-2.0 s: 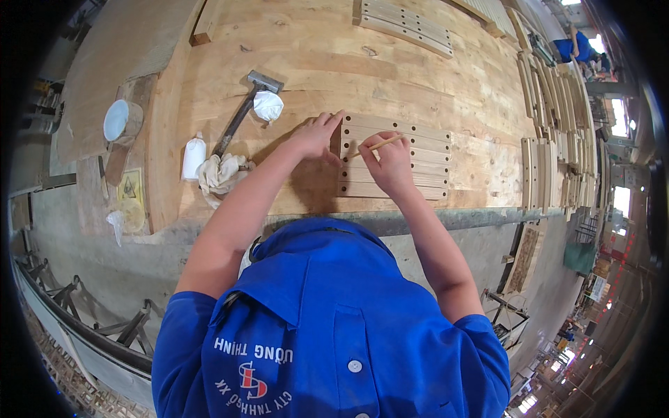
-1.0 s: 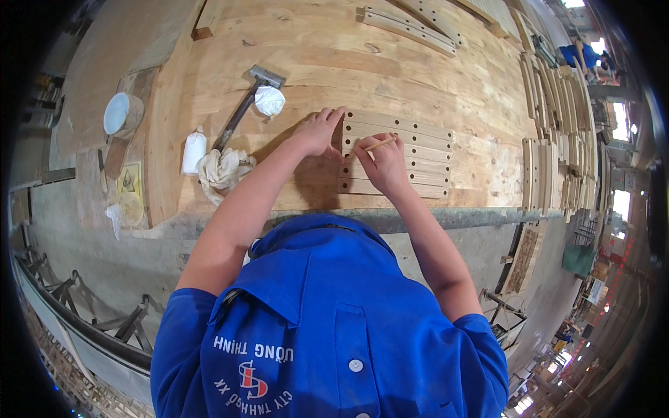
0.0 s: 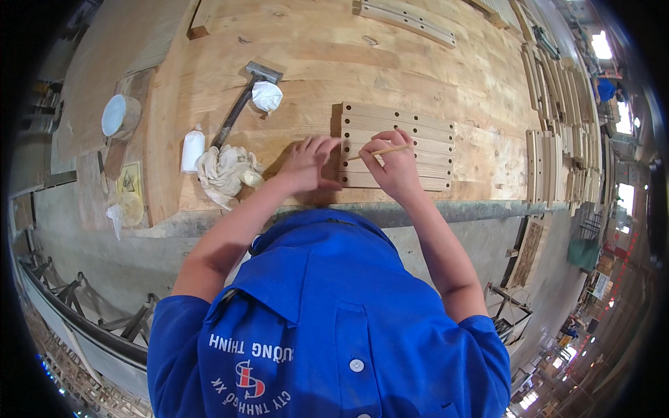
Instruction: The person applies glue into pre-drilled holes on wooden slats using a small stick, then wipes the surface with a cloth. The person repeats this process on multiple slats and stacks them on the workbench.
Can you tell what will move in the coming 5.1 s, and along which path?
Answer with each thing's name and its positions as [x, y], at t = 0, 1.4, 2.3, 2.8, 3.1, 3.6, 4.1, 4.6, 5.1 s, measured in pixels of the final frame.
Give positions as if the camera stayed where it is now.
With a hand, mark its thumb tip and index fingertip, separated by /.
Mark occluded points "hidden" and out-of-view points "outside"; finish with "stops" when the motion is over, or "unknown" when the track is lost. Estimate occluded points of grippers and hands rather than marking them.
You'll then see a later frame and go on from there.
thin wooden stick: [378, 153] [366, 157] [363, 177] [369, 169] [376, 166] [427, 112] [418, 99] [419, 106] [433, 119]
left hand: [339, 190]/[338, 138] [342, 188]/[339, 155] [341, 188]/[340, 154] [341, 188]/[339, 155] [341, 187]/[338, 154] [371, 137]/[379, 99] [373, 146]/[376, 103] [375, 147]/[377, 104] [373, 160]/[378, 108]
right hand: [362, 154]/[365, 152] [353, 162]/[356, 160] [349, 178]/[353, 176] [353, 173]/[356, 171] [360, 168]/[362, 166] [417, 107]/[419, 108] [406, 100]/[408, 102] [408, 103]/[411, 104] [419, 115]/[422, 115]

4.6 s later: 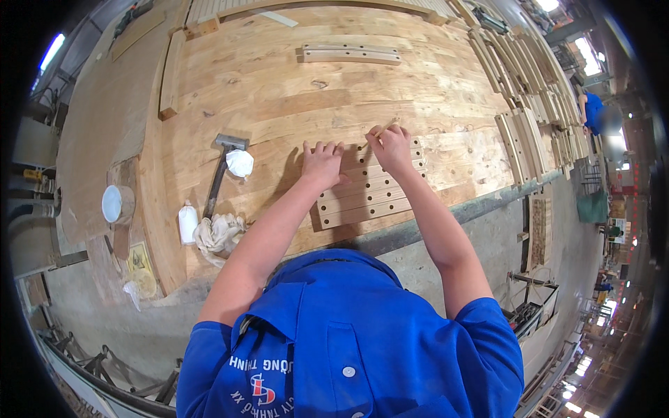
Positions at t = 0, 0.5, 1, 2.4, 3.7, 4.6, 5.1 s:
thin wooden stick: [378, 134] [393, 142] [384, 148] [385, 163] [388, 173] [391, 191] [404, 195]
left hand: [350, 184]/[341, 142] [351, 196]/[342, 146] [351, 210]/[345, 153] [351, 226]/[350, 171] unknown
right hand: [367, 135]/[370, 134] [379, 142]/[382, 141] [370, 150]/[372, 150] [374, 163]/[376, 163] [377, 174]/[378, 173] [380, 192]/[383, 190] [390, 195]/[393, 194]

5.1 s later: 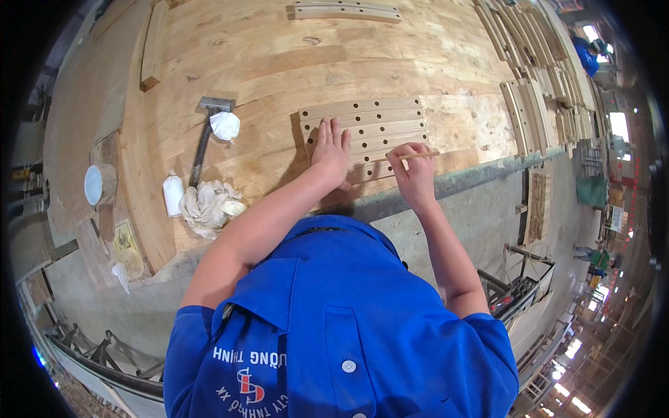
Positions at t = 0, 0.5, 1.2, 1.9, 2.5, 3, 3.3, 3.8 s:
thin wooden stick: [405, 157] [388, 168] [429, 134] [388, 89] [393, 91] [412, 96] [396, 106] [396, 105]
left hand: [345, 188]/[345, 129] [344, 187]/[345, 128] [361, 145]/[342, 112] [350, 116]/[341, 100] stops
right hand: [390, 156]/[392, 155] [379, 168]/[380, 167] [412, 131]/[412, 132] [380, 92]/[383, 91] [383, 93]/[385, 93] [396, 98]/[398, 98] [385, 108]/[388, 107] [385, 108]/[386, 107]

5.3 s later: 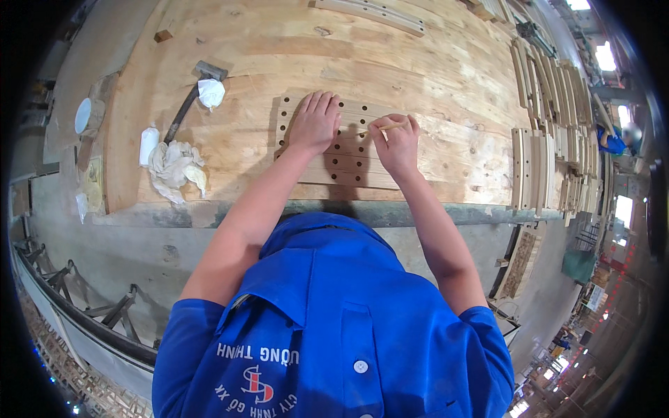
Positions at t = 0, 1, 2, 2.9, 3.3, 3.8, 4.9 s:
thin wooden stick: [385, 127] [386, 149] [381, 160] [383, 181] [382, 176] [445, 144] [432, 114]
left hand: [339, 114]/[337, 94] [332, 187]/[328, 138] [333, 185]/[328, 136] [328, 187]/[328, 138] [331, 185]/[328, 135] [351, 184]/[337, 131] [380, 150]/[385, 109]
right hand: [371, 127]/[374, 126] [372, 147]/[374, 146] [368, 159]/[371, 159] [368, 180]/[372, 178] [367, 174]/[371, 175] [430, 137]/[429, 140] [420, 111]/[423, 111]

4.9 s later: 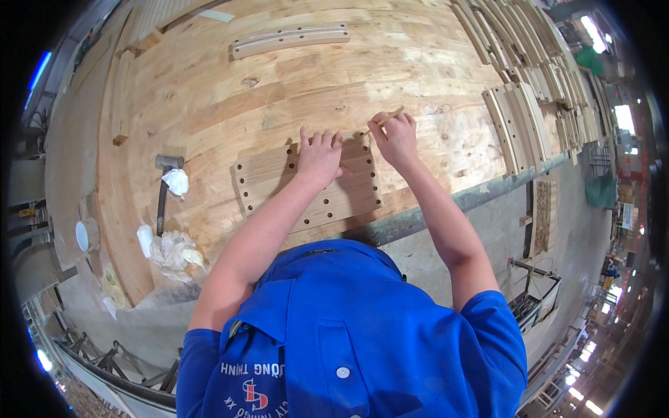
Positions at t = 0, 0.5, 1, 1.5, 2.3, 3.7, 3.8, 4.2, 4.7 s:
thin wooden stick: [384, 121] [396, 137] [385, 137] [393, 143] [389, 159] [392, 177] [396, 181] [392, 192] [394, 191]
left hand: [347, 175]/[338, 132] [352, 183]/[343, 138] [355, 189]/[352, 146] [359, 189]/[354, 148] unknown
right hand: [370, 123]/[373, 122] [382, 134]/[386, 133] [374, 136]/[377, 136] [383, 137]/[385, 136] [379, 152]/[382, 153] [384, 166]/[386, 166] [388, 169]/[391, 168] [386, 181]/[388, 181] [386, 182]/[388, 182]

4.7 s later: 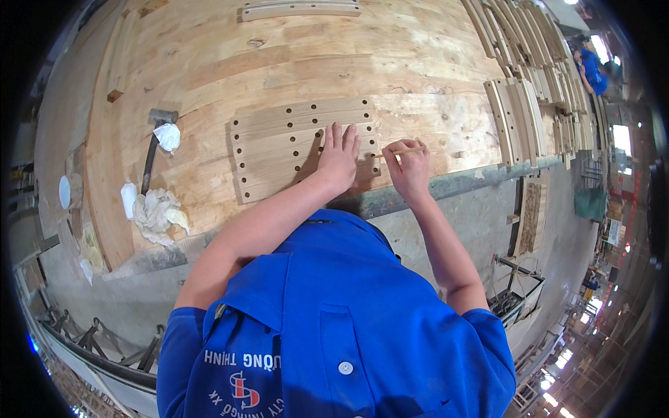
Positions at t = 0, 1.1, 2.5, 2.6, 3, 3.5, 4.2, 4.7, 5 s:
thin wooden stick: [397, 153] [401, 168] [154, 159] [159, 172] [150, 162] [157, 169] stops
white glue pouch: [167, 136] [167, 136] [167, 136] [167, 136] [167, 134] [307, 149] [312, 136] [247, 127] [248, 127]
right hand: [386, 151]/[387, 151] [386, 166]/[388, 165] [274, 156]/[254, 132] [287, 157]/[271, 133] [316, 158]/[306, 142] [312, 156]/[303, 144] [312, 135]/[308, 125] [249, 136]/[259, 123] [251, 135]/[260, 124]

